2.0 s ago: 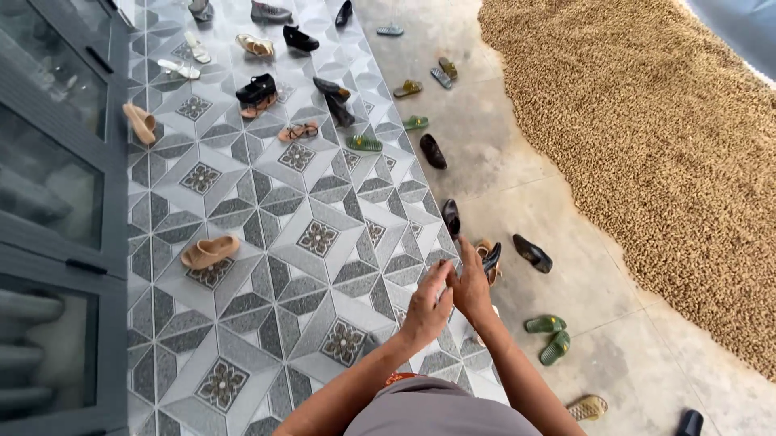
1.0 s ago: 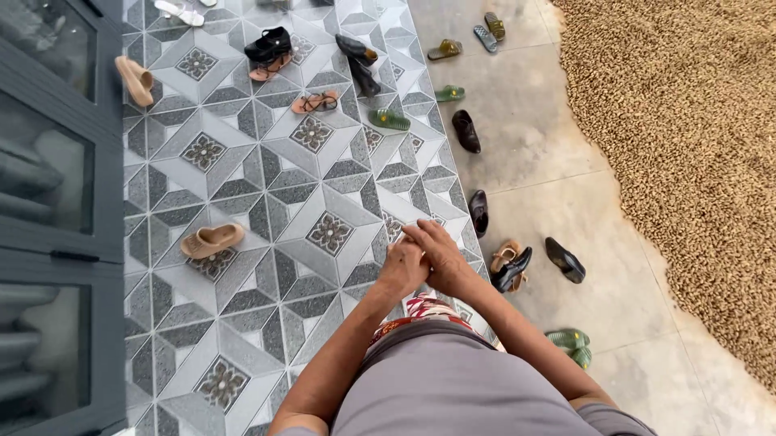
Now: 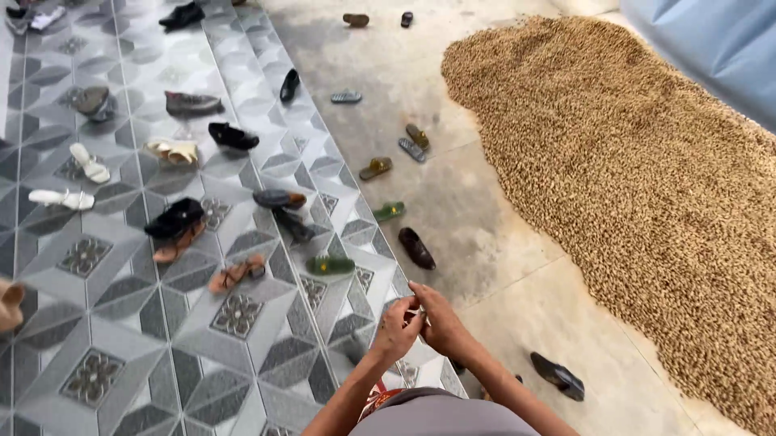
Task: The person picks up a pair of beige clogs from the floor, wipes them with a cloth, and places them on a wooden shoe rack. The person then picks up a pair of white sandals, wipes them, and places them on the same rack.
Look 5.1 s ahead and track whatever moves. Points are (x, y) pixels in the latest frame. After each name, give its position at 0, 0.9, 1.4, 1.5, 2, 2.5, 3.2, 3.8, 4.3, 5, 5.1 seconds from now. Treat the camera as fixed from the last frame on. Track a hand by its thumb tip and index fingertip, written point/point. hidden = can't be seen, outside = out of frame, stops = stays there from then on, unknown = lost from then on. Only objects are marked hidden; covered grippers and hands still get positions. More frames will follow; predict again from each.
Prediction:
left hand: (420, 315)/(423, 305) (383, 183)/(378, 192) (405, 109)/(409, 116) (402, 103)/(407, 107) (396, 49)/(405, 54) (382, 20)/(386, 25) outside/(394, 3) outside outside outside outside
right hand: (423, 318)/(411, 283) (367, 186)/(355, 167) (402, 117)/(392, 106) (404, 110)/(395, 98) (395, 54)/(392, 66) (380, 32)/(381, 45) (392, 1)/outside outside outside outside outside

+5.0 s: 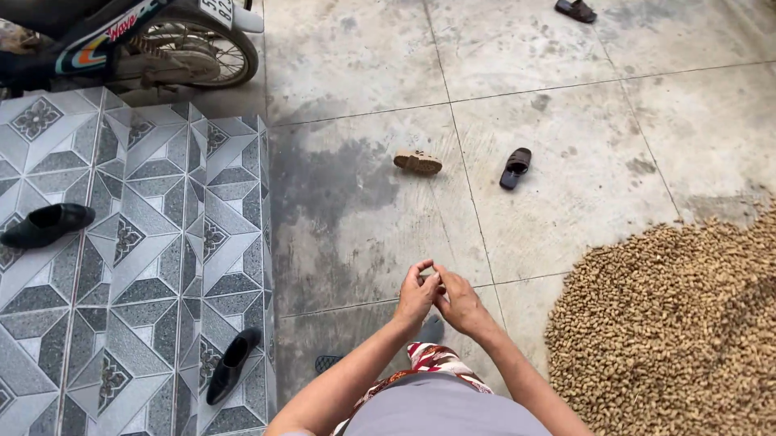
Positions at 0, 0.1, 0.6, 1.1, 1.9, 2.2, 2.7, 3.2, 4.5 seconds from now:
beige clog with buckle: (417, 162) (417, 162) (417, 162) (417, 162) (417, 162) (417, 162) (417, 162) (409, 172) (415, 53)
left hand: (438, 272)/(432, 261) (447, 254)/(442, 244) (454, 201)/(451, 195) (426, 142)/(420, 138) (413, 166)/(406, 166) (412, 173)/(405, 173) (405, 185)/(400, 185) (404, 190)/(400, 191) (368, 61)/(406, 72)
right hand: (436, 295)/(434, 267) (442, 276)/(443, 243) (451, 217)/(445, 184) (443, 156)/(446, 133) (434, 170)/(437, 154) (426, 179)/(428, 164) (428, 189)/(432, 175) (428, 189)/(432, 175) (449, 77)/(442, 50)

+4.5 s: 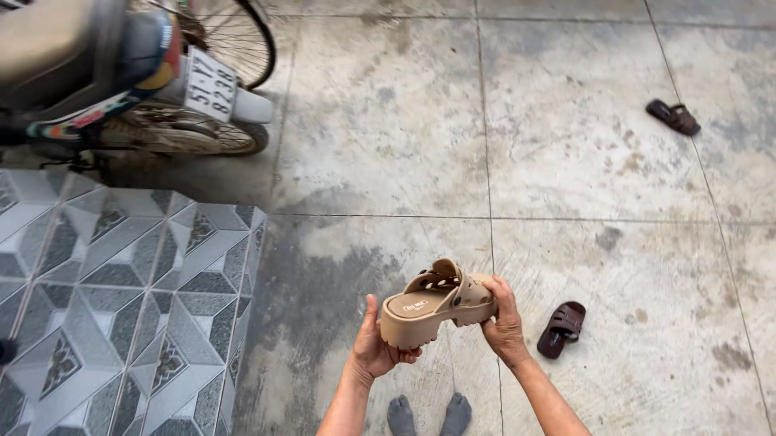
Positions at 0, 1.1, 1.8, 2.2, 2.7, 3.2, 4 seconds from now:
beige clog with buckle: (439, 304) outside outside outside outside outside hidden
left hand: (368, 298)/(424, 314) outside/(272, 424) outside outside outside outside outside
right hand: (490, 317)/(486, 283) (338, 421)/(337, 399) outside outside outside outside outside

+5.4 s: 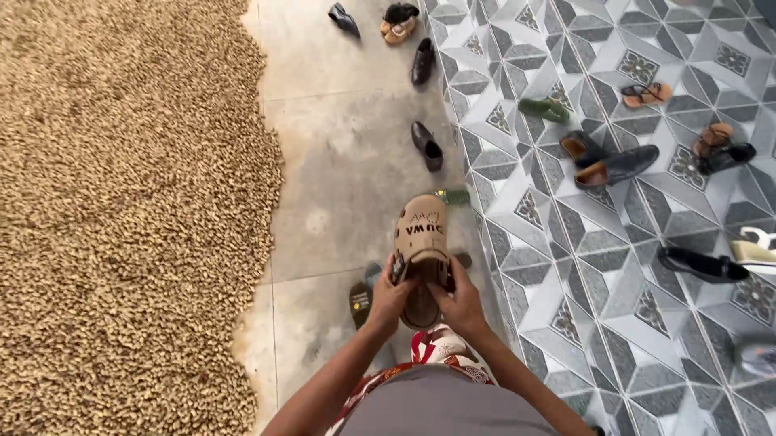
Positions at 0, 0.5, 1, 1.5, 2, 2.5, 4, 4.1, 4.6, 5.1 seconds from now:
beige clog with buckle: (421, 259) (414, 206) (445, 181) (437, 133) (468, 71) (493, 45) outside outside outside outside
left hand: (423, 283)/(397, 251) (411, 219)/(388, 207) (441, 194)/(427, 177) (432, 142)/(429, 125) (463, 74)/(460, 67) (492, 41)/(479, 42) outside outside outside outside
right hand: (429, 282)/(446, 251) (425, 217)/(431, 194) (456, 195)/(464, 175) (445, 146)/(458, 131) (475, 81)/(489, 76) (500, 57)/(511, 55) outside outside outside outside

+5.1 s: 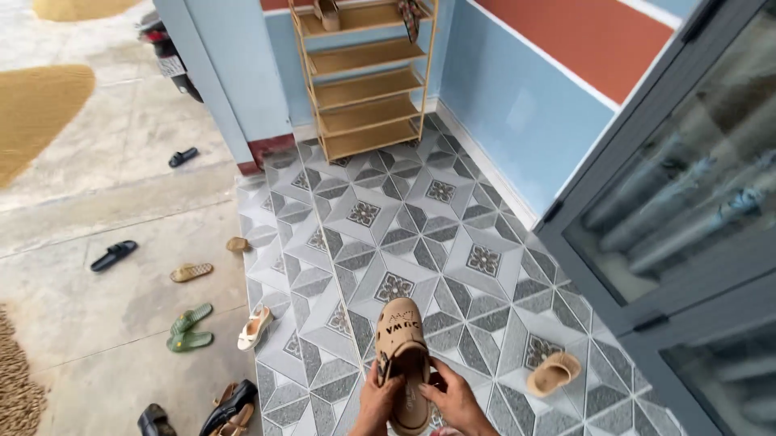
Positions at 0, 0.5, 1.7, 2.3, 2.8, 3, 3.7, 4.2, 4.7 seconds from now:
beige clog with buckle: (403, 362) (413, 329) (399, 161) (395, 128) (374, 90) (373, 81) (355, 61) (346, 59) (346, 70)
multicolored checkered cloth: (411, 17) (411, 17) (411, 17) (411, 17) (411, 17) (411, 17) (437, 37) outside outside
left hand: (400, 379)/(383, 355) (412, 342)/(393, 319) (401, 161)/(384, 163) (397, 128)/(379, 131) (377, 86)/(359, 92) (370, 83)/(361, 83) (355, 61)/(340, 68) (349, 60)/(343, 64) (353, 83)/(329, 69)
right hand: (419, 385)/(422, 357) (426, 354)/(431, 326) (411, 170)/(411, 159) (407, 134)/(405, 127) (387, 96)/(387, 90) (410, 92)/(406, 86) (437, 48)/(445, 51) (364, 46)/(363, 36) (352, 47)/(352, 44)

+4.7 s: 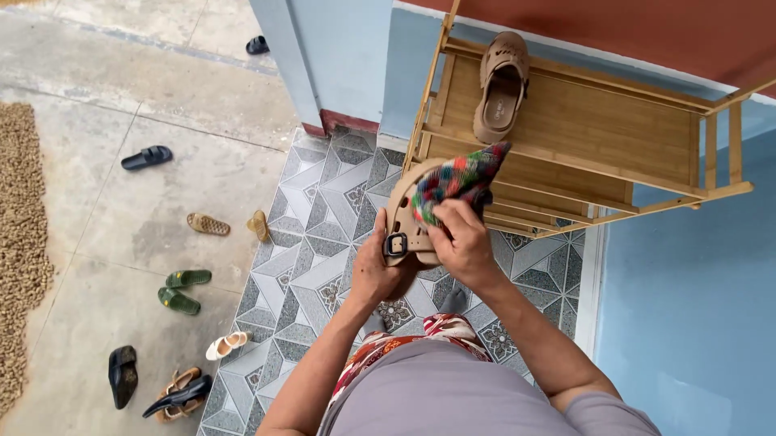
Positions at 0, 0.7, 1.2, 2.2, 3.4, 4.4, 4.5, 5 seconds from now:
beige clog with buckle: (409, 223) (419, 234) (415, 240) (421, 192) (409, 92) (408, 80) (426, 86) (426, 86)
multicolored checkered cloth: (455, 183) (441, 208) (474, 196) (537, 275) (500, 336) (504, 329) (507, 331) (509, 324)
left hand: (411, 258)/(380, 211) (404, 258)/(390, 218) (405, 256)/(384, 210) (410, 206)/(411, 206) (392, 104)/(379, 95) (393, 110)/(373, 83) (439, 125)/(410, 102) (463, 156)/(449, 125)
right hand: (430, 223)/(432, 215) (452, 188)/(455, 177) (469, 157)/(474, 143) (451, 249)/(452, 234) (468, 325)/(469, 312) (466, 332)/(469, 320) (467, 332)/(468, 320) (460, 333)/(463, 322)

